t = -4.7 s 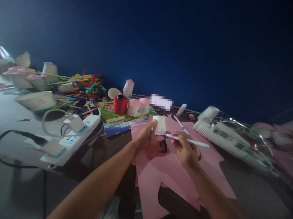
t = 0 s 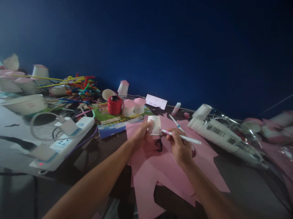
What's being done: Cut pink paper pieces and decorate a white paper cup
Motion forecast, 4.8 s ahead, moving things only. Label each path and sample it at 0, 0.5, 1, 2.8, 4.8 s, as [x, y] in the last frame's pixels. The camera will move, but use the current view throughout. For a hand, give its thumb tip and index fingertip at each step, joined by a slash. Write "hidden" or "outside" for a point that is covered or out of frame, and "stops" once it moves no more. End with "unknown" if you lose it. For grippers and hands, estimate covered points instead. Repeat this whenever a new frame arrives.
right hand: [173, 131]/[168, 131] [172, 132]/[167, 135] [173, 132]/[168, 133] [174, 131]/[169, 133] [166, 134]/[170, 122]

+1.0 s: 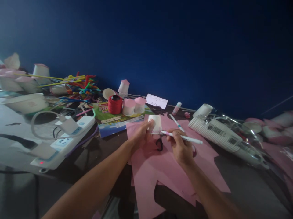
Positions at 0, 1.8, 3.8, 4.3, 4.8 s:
white paper cup: [155, 124] [155, 124] [158, 127] [161, 129] [162, 129]
white marker with pink tip: [182, 137] [183, 137] [177, 138] [176, 136] [183, 135]
left hand: [153, 120]/[153, 124] [153, 120]/[152, 124] [157, 123]/[159, 122] [161, 127]/[164, 125] [159, 125]/[163, 122]
right hand: [174, 131]/[169, 133] [175, 130]/[170, 132] [167, 133]/[171, 121] [166, 133]/[170, 122] [176, 129]/[177, 121]

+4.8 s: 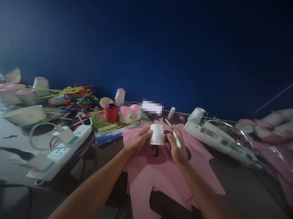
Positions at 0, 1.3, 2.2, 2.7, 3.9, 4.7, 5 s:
white paper cup: [157, 134] hidden [149, 131] [151, 132] hidden [162, 134] [165, 132]
right hand: [169, 134]/[170, 126] [170, 136]/[172, 127] [169, 136]/[171, 127] [169, 135]/[171, 126] [168, 136]/[171, 126] [162, 137]/[170, 126] [164, 135]/[172, 124]

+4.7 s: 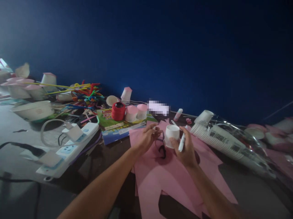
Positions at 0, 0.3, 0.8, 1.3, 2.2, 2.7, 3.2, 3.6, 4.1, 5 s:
white marker with pink tip: [182, 143] [188, 143] [187, 142] hidden [209, 149] [203, 148] [210, 152] [244, 140] [196, 132] [180, 130]
left hand: [157, 129]/[158, 125] [158, 131]/[157, 125] [162, 132]/[162, 128] [161, 131]/[161, 130] [166, 137]/[167, 136] [167, 135]/[165, 142] [168, 136]/[165, 144] [162, 130]/[163, 129] [164, 135]/[163, 130] [163, 135]/[161, 128]
right hand: [171, 138]/[179, 127] [173, 136]/[181, 125] [172, 136]/[179, 126] [190, 140]/[178, 135] [178, 138]/[172, 141] [177, 139]/[170, 141] [178, 141]/[170, 143] [201, 131]/[199, 125] [188, 136]/[187, 125] [180, 134]/[178, 125]

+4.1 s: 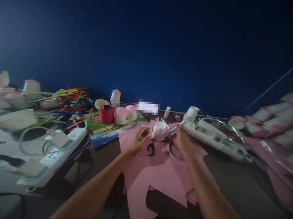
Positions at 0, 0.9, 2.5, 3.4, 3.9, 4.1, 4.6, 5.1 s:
white paper cup: [159, 131] [154, 130] [156, 131] [156, 133] [146, 130] [140, 125] stops
white marker with pink tip: [174, 129] [157, 128] stops
black-handled scissors: [153, 144] [153, 144] [153, 144] [153, 144] [153, 144] [153, 144] [152, 142] [159, 132]
right hand: [176, 134]/[174, 123] [168, 132]/[165, 123] [160, 135]/[166, 121] [160, 134]/[163, 124] [170, 129]/[169, 122] [168, 131]/[165, 129] [164, 141]/[162, 141] [173, 129]/[172, 130]

